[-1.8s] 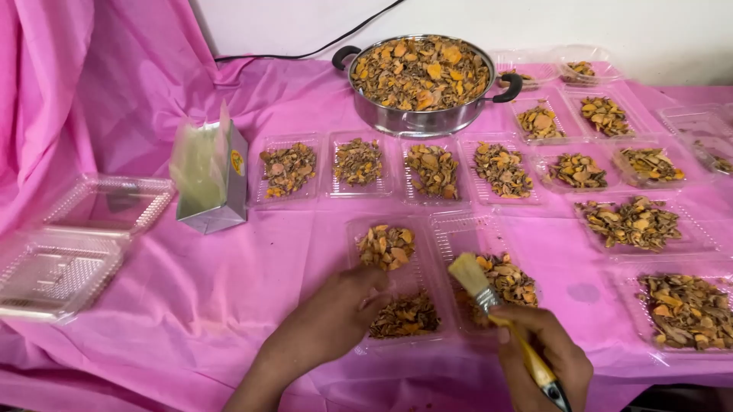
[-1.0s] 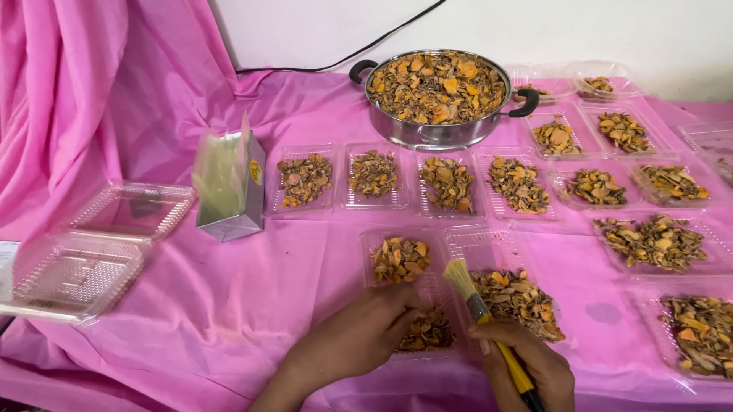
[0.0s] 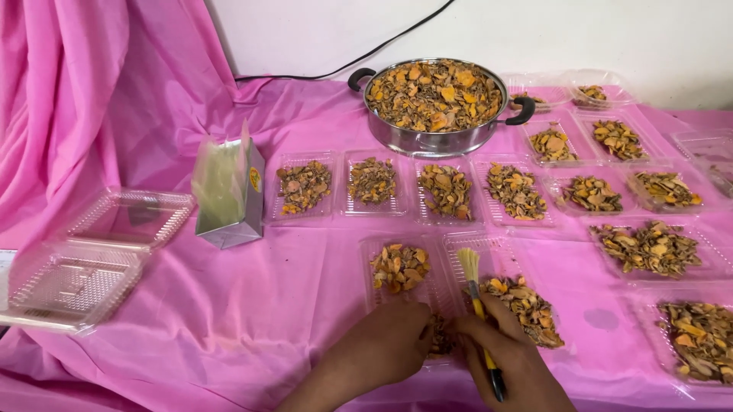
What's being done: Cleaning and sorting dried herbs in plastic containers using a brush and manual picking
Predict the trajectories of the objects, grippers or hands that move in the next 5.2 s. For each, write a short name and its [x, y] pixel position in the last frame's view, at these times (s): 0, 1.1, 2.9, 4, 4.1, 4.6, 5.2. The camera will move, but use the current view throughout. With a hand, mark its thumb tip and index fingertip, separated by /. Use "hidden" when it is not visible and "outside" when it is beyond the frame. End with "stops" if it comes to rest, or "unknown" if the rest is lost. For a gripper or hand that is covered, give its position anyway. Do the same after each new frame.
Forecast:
yellow-handled paintbrush: [481, 317] [457, 303] [447, 348] [440, 318] [441, 319] [470, 366] [460, 369]
small dried herb piece: hidden [418, 318] [398, 300] hidden hidden [409, 316] [402, 315]
left hand: [420, 336]/[413, 356] [414, 321]/[415, 333] [397, 307]/[388, 312] [411, 326]/[415, 323] [412, 328]/[414, 322] [407, 317]/[404, 327] [400, 316]/[397, 327]
right hand: [471, 341]/[448, 334] [430, 320]/[426, 319] [451, 359]/[445, 356] [427, 342]/[420, 325] [438, 355]/[416, 324] [467, 342]/[458, 378] [464, 345]/[457, 374]

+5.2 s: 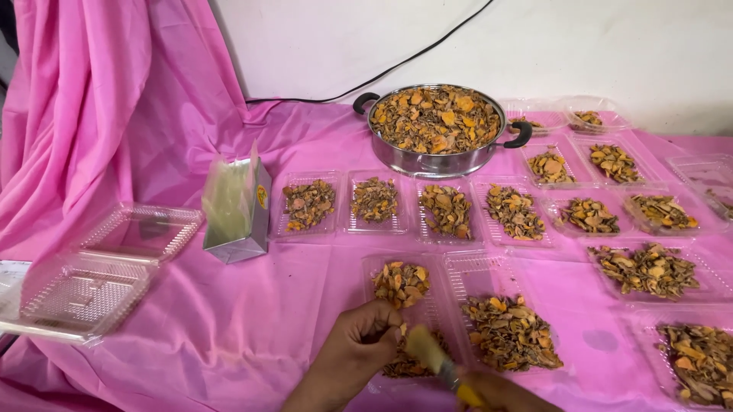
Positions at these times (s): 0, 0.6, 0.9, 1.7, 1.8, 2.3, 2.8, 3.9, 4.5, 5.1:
yellow-handled paintbrush: [462, 388] [481, 368] [496, 335] [461, 313] [458, 310] [445, 304] [437, 310] [441, 318] [442, 315] [467, 328]
left hand: [401, 330]/[397, 340] [395, 280]/[392, 290] [395, 331]/[388, 344] [424, 330]/[424, 341] [423, 330]/[426, 337] [418, 340]/[421, 349] [410, 334]/[407, 345] [413, 326]/[413, 337] stops
right hand: [465, 363]/[458, 393] [482, 386]/[475, 355] [489, 354]/[467, 340] [430, 349]/[431, 338] [433, 344]/[432, 334] [426, 335]/[431, 344] [432, 330]/[422, 315] [430, 337]/[418, 320] [426, 326]/[421, 315] [459, 334]/[455, 320]

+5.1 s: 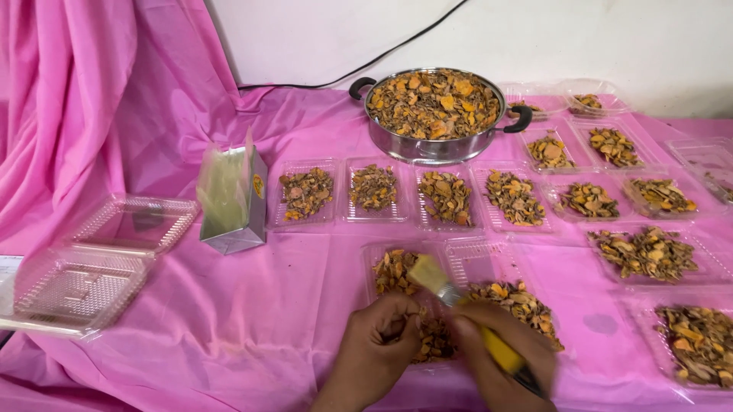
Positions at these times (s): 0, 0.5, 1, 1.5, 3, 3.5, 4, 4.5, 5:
yellow-handled paintbrush: [472, 318] [485, 351] [504, 367] [500, 356] [504, 361] [498, 325] [500, 356] [532, 381] [538, 383]
left hand: [418, 322]/[417, 329] [417, 313]/[416, 320] [395, 282]/[388, 298] [417, 329]/[420, 341] [443, 310]/[448, 323] [423, 322]/[418, 336] [427, 320]/[422, 333] [396, 341]/[403, 342] [400, 335]/[401, 339]
right hand: [463, 324]/[460, 310] [493, 372]/[475, 340] [510, 369]/[493, 348] [506, 361]/[493, 341] [510, 365]/[495, 345] [487, 331]/[468, 301] [485, 352]/[471, 345] [545, 387]/[522, 363] [553, 392]/[532, 370]

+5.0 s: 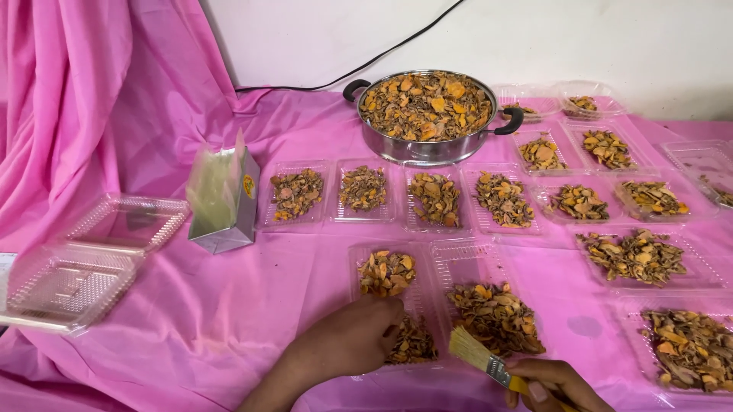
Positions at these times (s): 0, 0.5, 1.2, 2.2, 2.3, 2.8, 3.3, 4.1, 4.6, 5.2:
yellow-handled paintbrush: [515, 383] [500, 379] [492, 369] [481, 358] [484, 358] [490, 358] [494, 348] [426, 319] [432, 316] [440, 364]
left hand: [380, 334]/[380, 338] [385, 327]/[377, 339] [382, 350]/[391, 364] [407, 343]/[405, 350] [413, 345]/[407, 351] [409, 355]/[416, 364] [409, 341]/[409, 345] [402, 336]/[409, 336] [398, 335]/[396, 342] [392, 321]/[388, 329]
right hand: [529, 392]/[510, 370] [508, 375]/[491, 364] [489, 362]/[473, 352] [479, 352]/[463, 341] [482, 352]/[467, 342] [490, 351]/[476, 338] [491, 346]/[471, 337] [413, 331]/[408, 333] [417, 332]/[419, 331] [457, 360]/[443, 373]

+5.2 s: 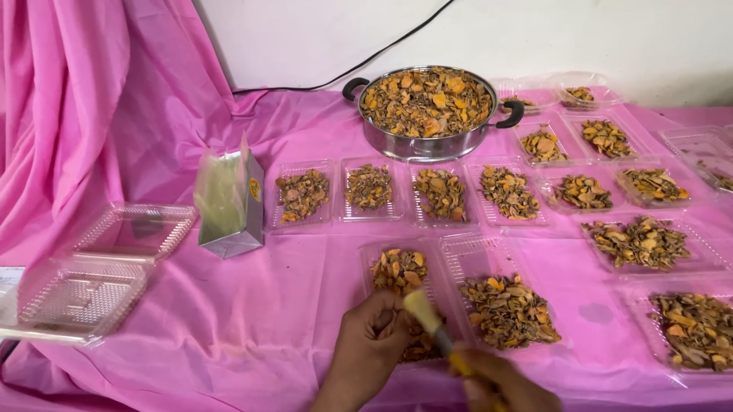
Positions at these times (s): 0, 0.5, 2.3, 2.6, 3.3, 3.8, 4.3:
yellow-handled paintbrush: [457, 359] hidden [468, 378] [503, 387] [503, 358] [518, 332] [458, 310]
left hand: [408, 319]/[405, 327] [411, 318]/[408, 326] [408, 323]/[409, 328] [390, 271]/[376, 288] [407, 339]/[422, 342] [436, 329]/[430, 337] [431, 345]/[434, 346]

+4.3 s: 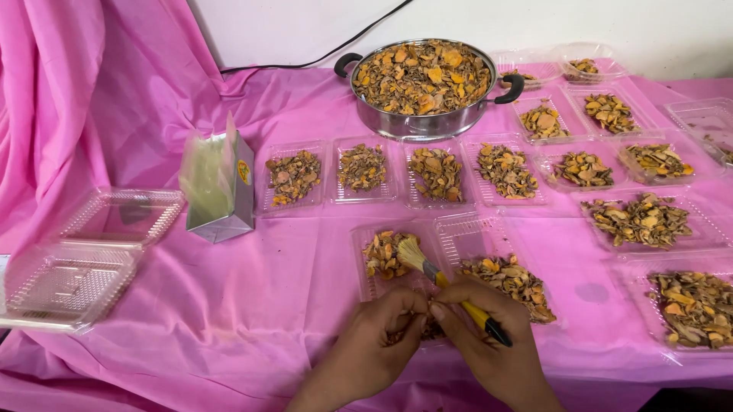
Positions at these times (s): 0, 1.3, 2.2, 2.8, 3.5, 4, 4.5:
yellow-handled paintbrush: [451, 288] [464, 324] [434, 297] [471, 357] [505, 340] [517, 304] [463, 271]
small dried herb piece: hidden [401, 291] [413, 305] [402, 300] hidden hidden hidden
left hand: [424, 324]/[426, 325] [398, 305]/[397, 310] [411, 317]/[412, 318] [402, 308]/[395, 317] [389, 255]/[380, 267] [357, 276]/[364, 278] [353, 280]/[358, 284]
right hand: [434, 306]/[433, 314] [447, 406]/[451, 321] [420, 312]/[417, 302] [471, 355]/[462, 364] [522, 357]/[503, 325] [488, 324]/[459, 313] [433, 314]/[427, 315]

